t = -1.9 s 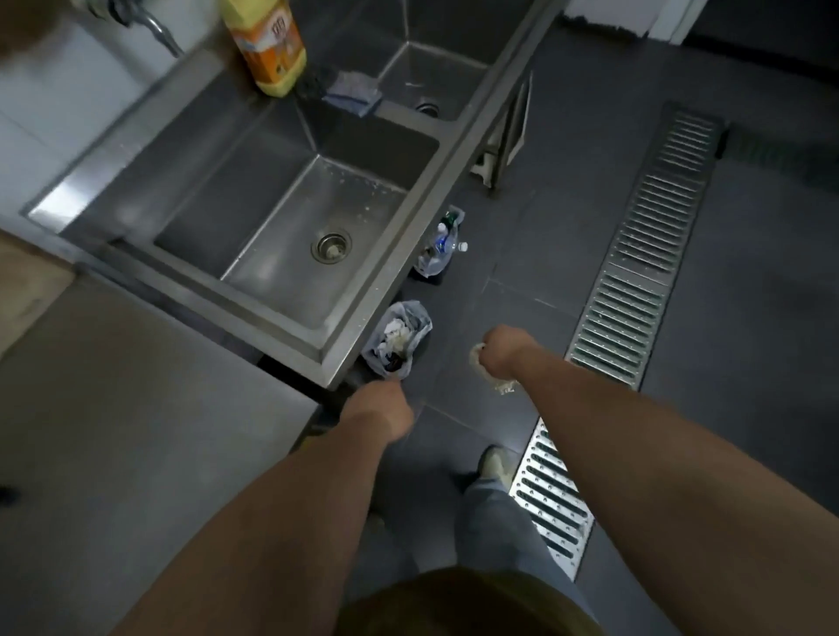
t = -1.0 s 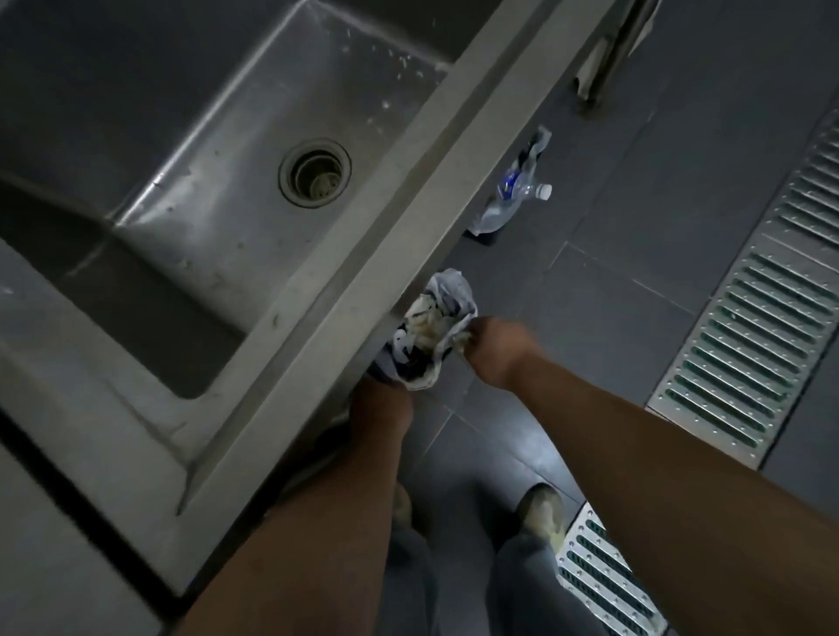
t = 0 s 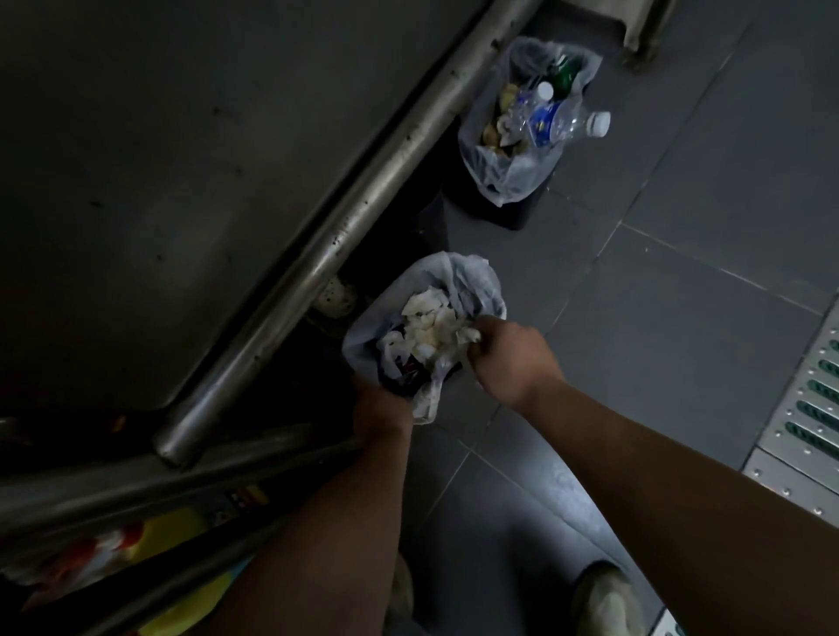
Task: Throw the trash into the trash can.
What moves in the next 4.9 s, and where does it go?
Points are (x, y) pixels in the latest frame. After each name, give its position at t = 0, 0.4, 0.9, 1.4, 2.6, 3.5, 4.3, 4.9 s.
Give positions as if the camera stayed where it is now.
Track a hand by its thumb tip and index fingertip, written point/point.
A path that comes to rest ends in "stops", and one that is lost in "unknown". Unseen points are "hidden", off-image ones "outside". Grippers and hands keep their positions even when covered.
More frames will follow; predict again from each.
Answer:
small trash can with white liner and paper waste: (423, 336) (471, 408) (538, 440) hidden hidden hidden hidden hidden
crumpled white paper towel: (468, 338) (513, 324) (665, 311) hidden hidden hidden hidden hidden
left hand: (403, 391)/(359, 379) (408, 449)/(373, 419) (392, 485)/(360, 450) unknown
right hand: (476, 339)/(471, 341) (520, 303)/(513, 311) (706, 268)/(671, 285) unknown

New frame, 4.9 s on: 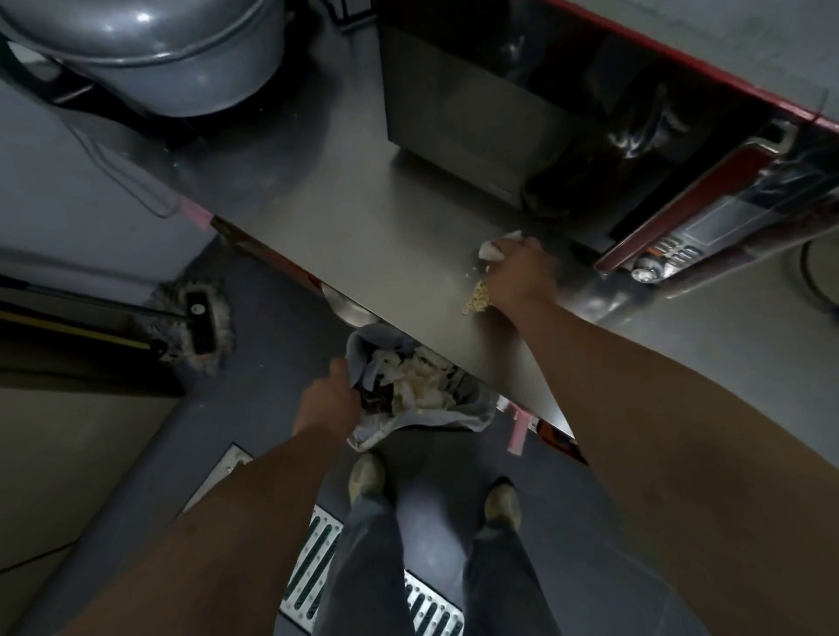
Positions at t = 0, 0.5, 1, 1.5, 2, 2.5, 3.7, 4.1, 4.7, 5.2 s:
small trash can with white liner and paper waste: (417, 389) (392, 389) (422, 386) (433, 396) (426, 393) (407, 376) (407, 373) (384, 360) (358, 410) (442, 478)
crumpled white paper towel: (498, 247) (407, 350) (467, 251) (470, 256) (425, 332) (476, 232) (407, 218) (365, 395) (374, 351) (515, 472)
left hand: (349, 388)/(338, 371) (366, 381)/(359, 359) (361, 385)/(348, 362) (371, 394)/(359, 370) (372, 386)/(361, 364) (353, 378)/(344, 360) (349, 372)/(343, 357) (331, 372)/(327, 353) (303, 411)/(307, 386) (377, 445)/(388, 411)
right hand: (496, 265)/(493, 250) (423, 365)/(404, 351) (476, 266)/(461, 251) (488, 267)/(480, 255) (433, 325)/(422, 317) (464, 270)/(481, 249) (419, 237)/(418, 223) (374, 395)/(371, 380) (382, 368)/(379, 353) (505, 478)/(507, 467)

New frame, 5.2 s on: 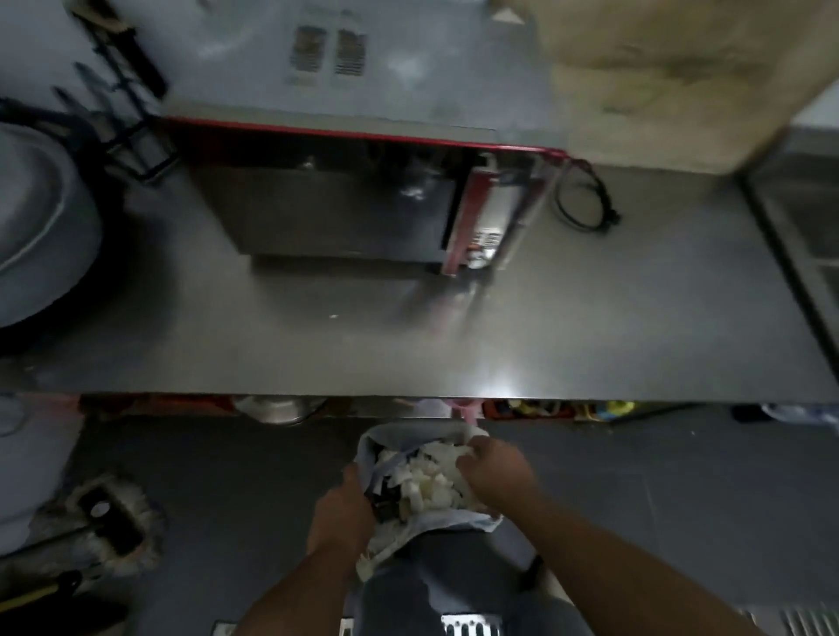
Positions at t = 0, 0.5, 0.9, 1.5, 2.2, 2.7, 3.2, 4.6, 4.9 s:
small trash can with white liner and paper waste: (422, 488) (714, 554) outside outside (811, 464) (740, 424) (703, 408) (828, 437) (828, 437)
crumpled white paper towel: (469, 446) (756, 519) outside outside outside (833, 446) (802, 443) outside outside
left hand: (358, 499)/(352, 467) (632, 513)/(627, 494) outside outside (777, 455)/(761, 436) (718, 430)/(701, 413) (685, 422)/(671, 415) outside/(830, 405) outside/(820, 410)
right hand: (464, 455)/(463, 447) (767, 531)/(771, 536) outside outside outside outside/(834, 450) (805, 448)/(802, 449) outside outside

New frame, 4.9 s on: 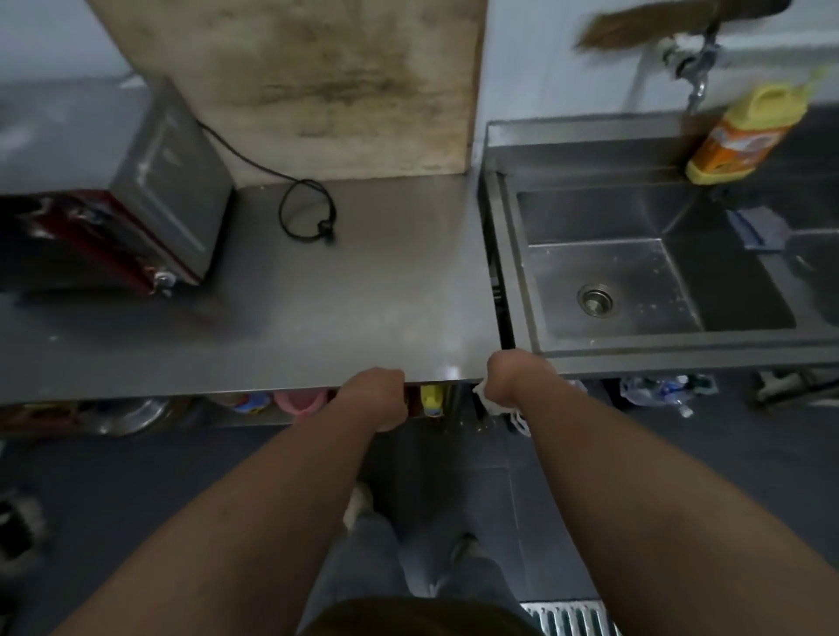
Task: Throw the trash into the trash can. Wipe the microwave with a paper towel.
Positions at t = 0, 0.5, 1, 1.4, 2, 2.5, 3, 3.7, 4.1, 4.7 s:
crumpled white paper towel: (489, 399) (385, 369) (118, 393) (9, 331) outside outside outside (48, 89) (1, 112) (21, 105)
left hand: (399, 402)/(398, 387) (256, 400)/(259, 367) outside outside outside outside outside outside stops
right hand: (496, 386)/(500, 382) (359, 350)/(365, 341) (107, 382)/(124, 368) outside/(10, 312) outside outside outside (30, 109)/(60, 86) outside/(14, 114) (13, 120)/(34, 103)

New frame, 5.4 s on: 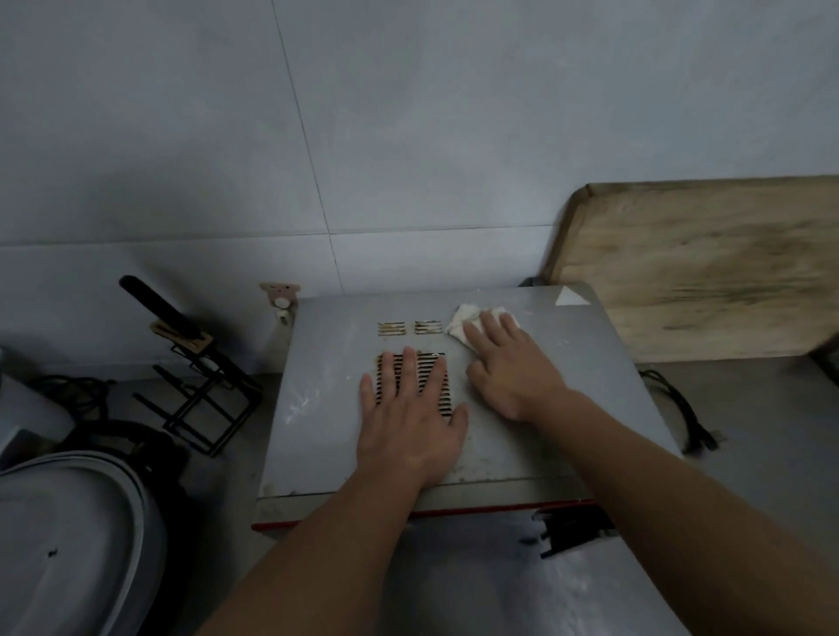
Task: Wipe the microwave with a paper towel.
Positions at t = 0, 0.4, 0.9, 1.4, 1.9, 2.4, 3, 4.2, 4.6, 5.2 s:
crumpled white paper towel: (473, 324) (525, 439) (450, 290) (506, 417) (452, 288) (528, 424) (490, 291) (521, 297) (532, 408) (477, 296)
right hand: (471, 360)/(470, 323) (532, 504)/(515, 434) (457, 303)/(459, 284) (509, 477)/(501, 414) (458, 300)/(462, 281) (528, 487)/(525, 426) (487, 295)/(495, 287) (505, 327)/(513, 300) (533, 470)/(528, 409) (474, 321)/(476, 294)

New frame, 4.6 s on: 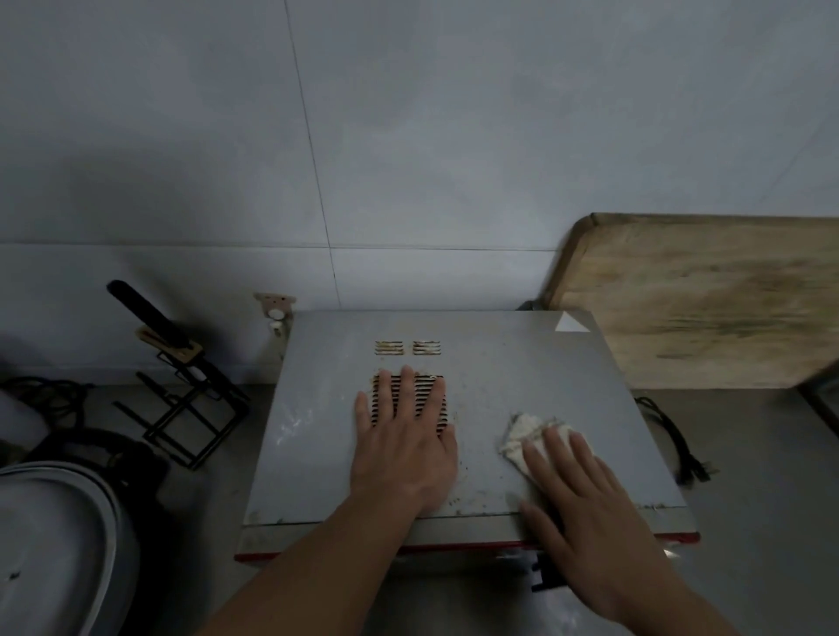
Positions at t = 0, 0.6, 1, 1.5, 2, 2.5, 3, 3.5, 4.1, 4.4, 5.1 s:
crumpled white paper towel: (534, 441) (478, 318) (506, 444) (477, 331) (506, 481) (539, 376) (560, 396) (596, 413) (578, 340) (636, 477) (553, 317)
left hand: (451, 416)/(435, 366) (450, 417)/(435, 368) (450, 417)/(434, 368) (446, 418)/(434, 370) (446, 417)/(436, 371) (447, 416)/(436, 369) (463, 423)/(440, 373) (545, 440)/(524, 386) (554, 434)/(528, 380) (556, 435)/(528, 378) (548, 433)/(524, 376)
right hand: (535, 508)/(529, 441) (474, 344)/(477, 316) (504, 513)/(503, 444) (479, 355)/(478, 328) (497, 550)/(500, 479) (532, 403)/(537, 367) (547, 436)/(556, 388) (597, 448)/(594, 403) (573, 373)/(574, 342) (650, 547)/(634, 480) (553, 342)/(552, 313)

